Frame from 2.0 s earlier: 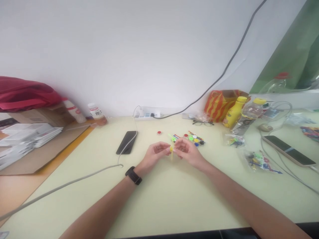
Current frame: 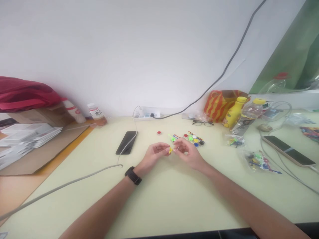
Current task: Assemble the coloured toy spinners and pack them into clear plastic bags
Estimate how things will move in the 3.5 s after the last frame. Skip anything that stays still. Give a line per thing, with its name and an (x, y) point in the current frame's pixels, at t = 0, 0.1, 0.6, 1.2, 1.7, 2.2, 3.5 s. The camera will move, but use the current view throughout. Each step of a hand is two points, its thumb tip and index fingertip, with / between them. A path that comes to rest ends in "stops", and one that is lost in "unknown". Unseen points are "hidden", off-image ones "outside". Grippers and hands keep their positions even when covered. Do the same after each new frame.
right hand: (174, 150)/(174, 145) (175, 148)/(175, 140) (176, 147)/(176, 146) (176, 145)/(181, 152) (175, 147)/(176, 146) (179, 148)/(180, 145) (182, 138)/(181, 140)

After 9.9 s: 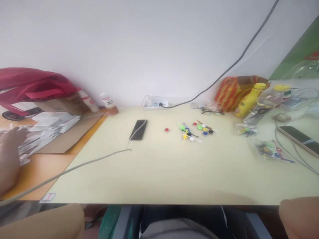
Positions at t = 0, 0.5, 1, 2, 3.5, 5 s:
red spinner disc: (166, 130) (166, 130) (166, 130) (174, 140) (181, 147) (181, 142)

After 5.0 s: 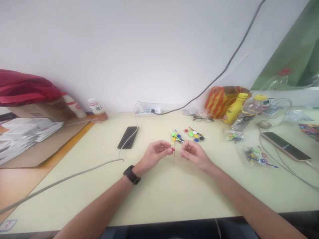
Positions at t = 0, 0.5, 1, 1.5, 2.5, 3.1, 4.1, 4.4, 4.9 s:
yellow toy spinner: (174, 139) (174, 139) (174, 139) (174, 139) (174, 139) (174, 139) (173, 165) (168, 158) (168, 159)
red spinner disc: (173, 150) (175, 152) (173, 151) (167, 144) (160, 141) (161, 142) hidden hidden hidden
bunch of coloured toy spinners: (177, 136) (177, 136) (177, 136) (177, 136) (177, 136) (179, 136) (174, 159) (173, 155) (172, 151)
left hand: (172, 151)/(172, 149) (174, 153)/(173, 151) (173, 151)/(173, 150) (166, 143)/(167, 142) (162, 142)/(161, 142) (162, 144)/(163, 142) (169, 147)/(173, 144) (179, 168)/(179, 148) (173, 154)/(175, 148)
right hand: (181, 151)/(184, 154) (179, 154)/(177, 146) (185, 147)/(191, 164) (182, 148)/(186, 154) (185, 150)/(181, 138) (176, 147)/(174, 134) (176, 168)/(168, 159) (173, 158)/(170, 142) (175, 157)/(171, 144)

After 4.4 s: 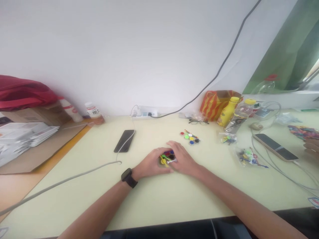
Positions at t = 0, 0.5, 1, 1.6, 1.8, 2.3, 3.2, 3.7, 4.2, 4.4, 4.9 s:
bunch of coloured toy spinners: (167, 158) (168, 154) (169, 162) (171, 165) stops
blue toy spinner: (171, 153) (170, 151) (172, 156) (176, 160) stops
clear plastic bag: hidden hidden hidden (197, 117) (195, 116) (178, 120) (167, 135) (176, 123) (168, 123) (168, 121) (163, 120)
left hand: (174, 170)/(175, 151) (169, 157)/(171, 151) (174, 169)/(176, 157) (175, 172)/(177, 158) (171, 162)/(172, 150) (168, 146)/(164, 134) (162, 142)/(164, 144) (170, 128)/(168, 128) (157, 114)/(157, 121) (155, 114)/(155, 118) (150, 110)/(152, 114)
right hand: (170, 161)/(166, 145) (170, 160)/(167, 147) (179, 142)/(177, 140) (189, 123)/(189, 120) (193, 120)/(191, 117) (189, 123)/(192, 120) (172, 148)/(174, 146) (184, 111)/(188, 110) (180, 122)/(179, 118) (180, 119)/(180, 116) (171, 115)/(173, 113)

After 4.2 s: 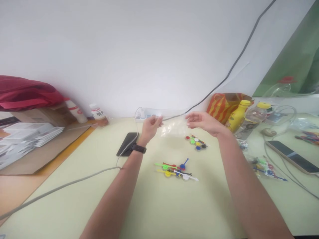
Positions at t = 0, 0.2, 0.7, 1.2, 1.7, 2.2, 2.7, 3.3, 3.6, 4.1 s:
clear plastic bag: (174, 127) (173, 125) (169, 123) (169, 123) (172, 124) (173, 125) (174, 126) (174, 126) (175, 127) (182, 128)
left hand: (162, 117)/(162, 124) (160, 116)/(160, 121) (156, 112)/(156, 117) (160, 113)/(166, 114) (159, 111)/(168, 113) (161, 112)/(170, 115) (161, 111)/(170, 116) (160, 111)/(168, 115) (165, 115)/(166, 110) (178, 140)/(185, 120)
right hand: (187, 127)/(186, 121) (186, 122)/(186, 120) (177, 118)/(179, 116) (183, 109)/(171, 124) (188, 106)/(165, 119) (186, 110)/(166, 122) (187, 111)/(164, 119) (185, 111)/(163, 119) (182, 110)/(166, 120) (182, 110)/(172, 127)

